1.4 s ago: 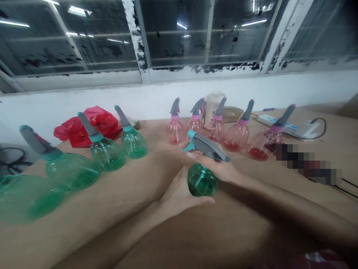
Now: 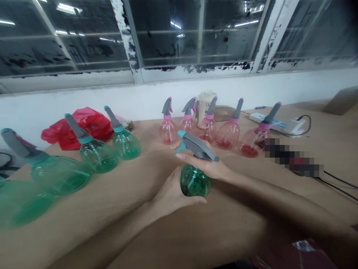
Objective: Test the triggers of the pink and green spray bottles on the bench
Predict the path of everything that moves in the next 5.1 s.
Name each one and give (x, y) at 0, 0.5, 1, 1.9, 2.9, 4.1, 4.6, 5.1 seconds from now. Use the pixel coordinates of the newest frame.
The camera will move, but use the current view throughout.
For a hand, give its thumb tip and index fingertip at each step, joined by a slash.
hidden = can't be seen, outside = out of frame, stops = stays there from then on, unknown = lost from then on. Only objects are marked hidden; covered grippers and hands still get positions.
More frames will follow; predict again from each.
green spray bottle: (196, 173) (196, 175) (196, 175) (197, 176) (198, 177) (198, 177) (197, 177) (175, 157)
left hand: (208, 203)/(197, 161) (207, 202)/(196, 161) (208, 203)/(196, 158) (208, 207)/(197, 166) (209, 208)/(199, 161) (209, 208)/(198, 162) (209, 209)/(198, 164) (183, 175)/(169, 151)

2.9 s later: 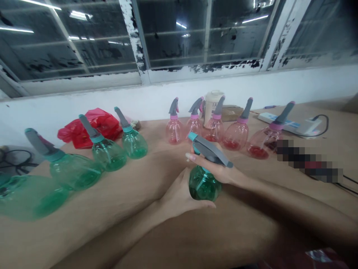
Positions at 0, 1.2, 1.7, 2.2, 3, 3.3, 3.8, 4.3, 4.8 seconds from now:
green spray bottle: (205, 177) (205, 177) (204, 177) (181, 156) (157, 140) (155, 139) (155, 136) stops
left hand: (217, 209)/(206, 161) (217, 209)/(205, 162) (216, 209)/(205, 164) (190, 174)/(175, 150) (181, 170)/(178, 171) (182, 171)/(181, 170) (184, 172)/(181, 167) (185, 173)/(183, 166) (176, 165)/(175, 160)
right hand: (188, 156)/(193, 160) (188, 157)/(188, 156) (187, 158)/(186, 154) (178, 161)/(180, 145) (149, 137)/(161, 128) (146, 135)/(159, 127) (172, 123)/(178, 118) (172, 124)/(177, 122) (174, 129)/(178, 127)

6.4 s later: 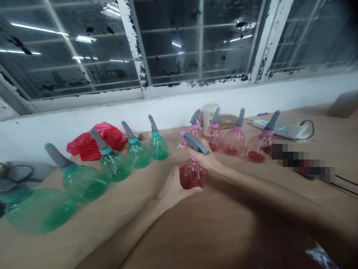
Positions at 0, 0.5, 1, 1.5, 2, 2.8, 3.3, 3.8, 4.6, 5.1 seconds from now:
right hand: (180, 147)/(183, 149) (180, 146)/(179, 145) (180, 150)/(175, 143) (180, 149)/(178, 148) (179, 150)/(185, 153) (185, 150)/(187, 149) (182, 147)/(184, 148) (184, 148)/(185, 148) (185, 150)/(181, 144) (182, 150)/(186, 151)

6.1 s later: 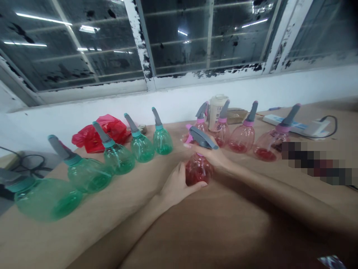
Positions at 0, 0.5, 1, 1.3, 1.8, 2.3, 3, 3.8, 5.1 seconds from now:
pink spray bottle: (199, 165) (199, 165) (199, 165) (198, 164) (194, 157) (190, 158) (182, 134) (180, 130) (182, 130)
left hand: (205, 183)/(191, 162) (204, 183)/(191, 161) (205, 183)/(192, 161) (202, 181)/(186, 155) (191, 169)/(182, 152) (199, 168)/(178, 151) (189, 141)/(172, 131) (186, 133)/(172, 125) unknown
right hand: (187, 147)/(187, 143) (187, 146)/(187, 142) (187, 144)/(188, 144) (186, 143)/(188, 139) (197, 162)/(198, 143) (192, 181)/(199, 150) (213, 172)/(210, 165) (214, 172)/(211, 165) (217, 166)/(218, 157)

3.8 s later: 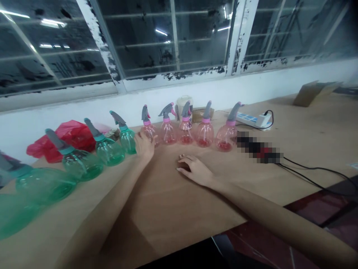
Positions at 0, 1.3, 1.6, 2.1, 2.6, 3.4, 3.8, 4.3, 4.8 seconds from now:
pink spray bottle: (168, 130) hidden (172, 169) (155, 182) (156, 177) (159, 179) stops
right hand: (179, 170)/(178, 164) (180, 163)/(183, 155) (166, 191)/(170, 161) (153, 204)/(153, 163) (151, 202)/(156, 157) (155, 205)/(156, 166) (156, 203)/(157, 169) (154, 208)/(157, 156) (157, 204)/(156, 165)

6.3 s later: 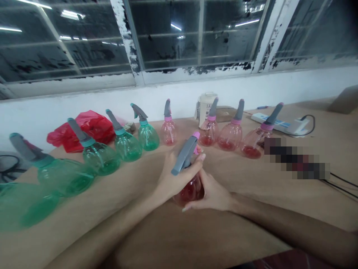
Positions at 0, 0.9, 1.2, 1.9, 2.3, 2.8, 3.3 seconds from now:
left hand: (202, 156)/(199, 156) (201, 158)/(202, 149) (203, 157)/(200, 154) (200, 157)/(201, 149) (200, 158)/(200, 153) (203, 157)/(199, 157) (203, 157)/(199, 145)

